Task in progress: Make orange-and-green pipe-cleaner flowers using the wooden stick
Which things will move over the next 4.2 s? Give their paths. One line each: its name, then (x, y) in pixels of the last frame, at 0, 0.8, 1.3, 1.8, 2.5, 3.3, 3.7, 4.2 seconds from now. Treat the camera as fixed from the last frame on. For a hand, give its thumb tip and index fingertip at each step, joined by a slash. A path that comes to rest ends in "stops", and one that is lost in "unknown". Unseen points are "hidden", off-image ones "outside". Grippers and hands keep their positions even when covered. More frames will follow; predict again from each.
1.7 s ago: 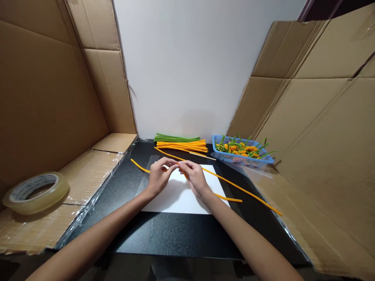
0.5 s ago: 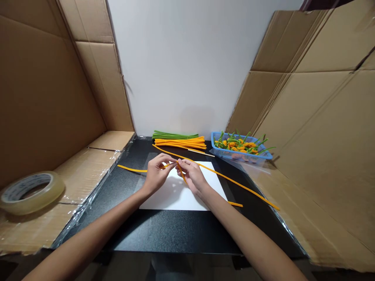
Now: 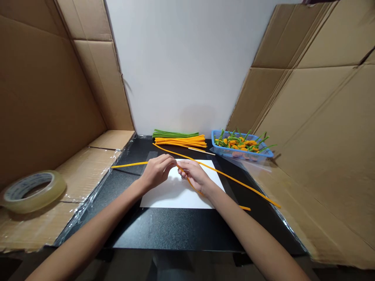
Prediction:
right hand: (176, 163)/(178, 166) (179, 164)/(177, 167) (180, 169)/(186, 174) (180, 165)/(179, 167) (180, 161)/(179, 166) (178, 165)/(180, 168) (178, 166)/(177, 170) (180, 168)/(180, 171)

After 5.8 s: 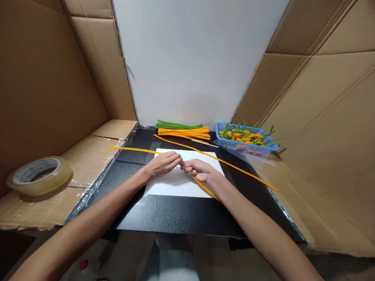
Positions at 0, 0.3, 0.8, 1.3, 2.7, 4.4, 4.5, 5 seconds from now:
long orange pipe cleaner (two joined): (181, 163) (179, 154) (179, 159) (182, 150) (183, 148) hidden (111, 133) (129, 163)
thin wooden stick: (205, 144) (205, 144) (205, 144) (205, 144) (205, 144) (204, 141) (205, 144) (191, 153)
left hand: (177, 161)/(180, 164) (175, 156)/(179, 156) (176, 160)/(177, 162) (166, 149)/(167, 140) (157, 147)/(153, 150) unknown

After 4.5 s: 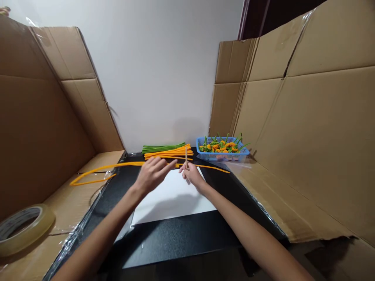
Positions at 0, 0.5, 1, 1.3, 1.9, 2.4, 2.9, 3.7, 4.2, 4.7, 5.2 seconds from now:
long orange pipe cleaner (two joined): (94, 171) (114, 195) (112, 194) (113, 193) (121, 170) (149, 154) (149, 152) (157, 143) (86, 267) (116, 227) (110, 242)
thin wooden stick: (186, 162) (174, 173) (174, 174) (176, 180) (181, 192) (180, 183) hidden hidden (187, 178) stops
left hand: (168, 167)/(173, 163) (164, 172)/(167, 173) (168, 173)/(168, 174) (170, 174)/(169, 175) (174, 187)/(172, 187) (172, 179)/(172, 175) (169, 183)/(175, 183) (171, 178)/(171, 176) (169, 176)/(170, 178) (173, 176)/(173, 177) (170, 173)/(169, 184)
right hand: (182, 171)/(183, 168) (171, 174)/(171, 167) (170, 173)/(167, 172) (171, 170)/(170, 173) (171, 191)/(175, 195) (170, 178)/(175, 183) (169, 178)/(172, 177) (170, 174)/(172, 174) (172, 177)/(168, 179) (172, 177)/(169, 179) (172, 182)/(166, 185)

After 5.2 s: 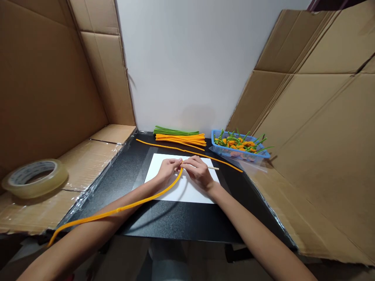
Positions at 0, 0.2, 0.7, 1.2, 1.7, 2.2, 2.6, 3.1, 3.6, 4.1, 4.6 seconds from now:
long orange pipe cleaner (two joined): (119, 209) (118, 211) (116, 208) (117, 207) (125, 210) (134, 212) (130, 213) (134, 213) (135, 210) (139, 205) (141, 187)
left hand: (185, 158)/(180, 168) (185, 159)/(178, 170) (182, 165)/(178, 170) (181, 167)/(176, 169) (181, 155)/(179, 164) (181, 161)/(180, 164) (182, 162)/(181, 161) (183, 162)/(181, 167) (181, 162)/(178, 168) (182, 159)/(179, 168) (181, 163)/(182, 164)
right hand: (185, 167)/(178, 168) (184, 169)/(179, 172) (184, 170)/(179, 171) (184, 170)/(178, 171) (186, 168)/(181, 170) (188, 164)/(182, 166) (188, 164)/(182, 164) (188, 165)/(181, 166) (185, 168)/(181, 169) (188, 164)/(182, 165) (188, 160)/(185, 160)

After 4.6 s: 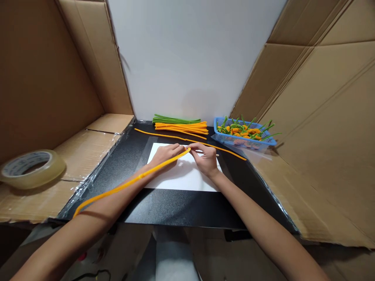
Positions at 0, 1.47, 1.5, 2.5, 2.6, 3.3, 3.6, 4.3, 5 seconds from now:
long orange pipe cleaner (two joined): (141, 176) (229, 172) (229, 173) (239, 167) (239, 169) (234, 159) (231, 162) (224, 151) (215, 145)
thin wooden stick: (201, 152) (203, 159) (202, 162) (196, 139) (200, 143) (195, 159) (194, 149) (201, 155) (193, 151)
left hand: (181, 152)/(182, 152) (181, 150)/(170, 154) (181, 152)/(170, 156) (178, 144)/(174, 151) (179, 146)/(173, 153) (183, 156)/(175, 161) (178, 146)/(174, 156) (181, 150)/(171, 155) (178, 153)/(171, 158)
right hand: (189, 149)/(185, 149) (187, 150)/(186, 153) (186, 152)/(186, 154) (186, 150)/(185, 149) (188, 152)/(187, 151) (188, 150)/(190, 153) (185, 149)/(185, 152) (188, 157)/(188, 156) (187, 150)/(187, 151)

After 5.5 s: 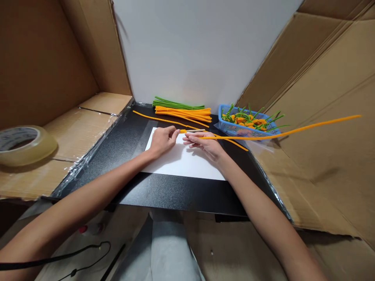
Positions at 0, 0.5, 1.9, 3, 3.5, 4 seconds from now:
long orange pipe cleaner (two joined): (237, 138) (226, 138) (214, 132) stops
thin wooden stick: (193, 131) (206, 134) (193, 136) (196, 145) (194, 138) (197, 127)
left hand: (178, 130)/(175, 139) (186, 131)/(174, 138) (180, 133)/(175, 141) (182, 145)/(173, 150) (180, 132)/(173, 139) (178, 131)/(171, 137)
right hand: (187, 137)/(185, 135) (196, 137)/(196, 135) (188, 145)/(192, 145) (194, 140)/(194, 140) (191, 142)/(190, 140) (193, 134)/(192, 130)

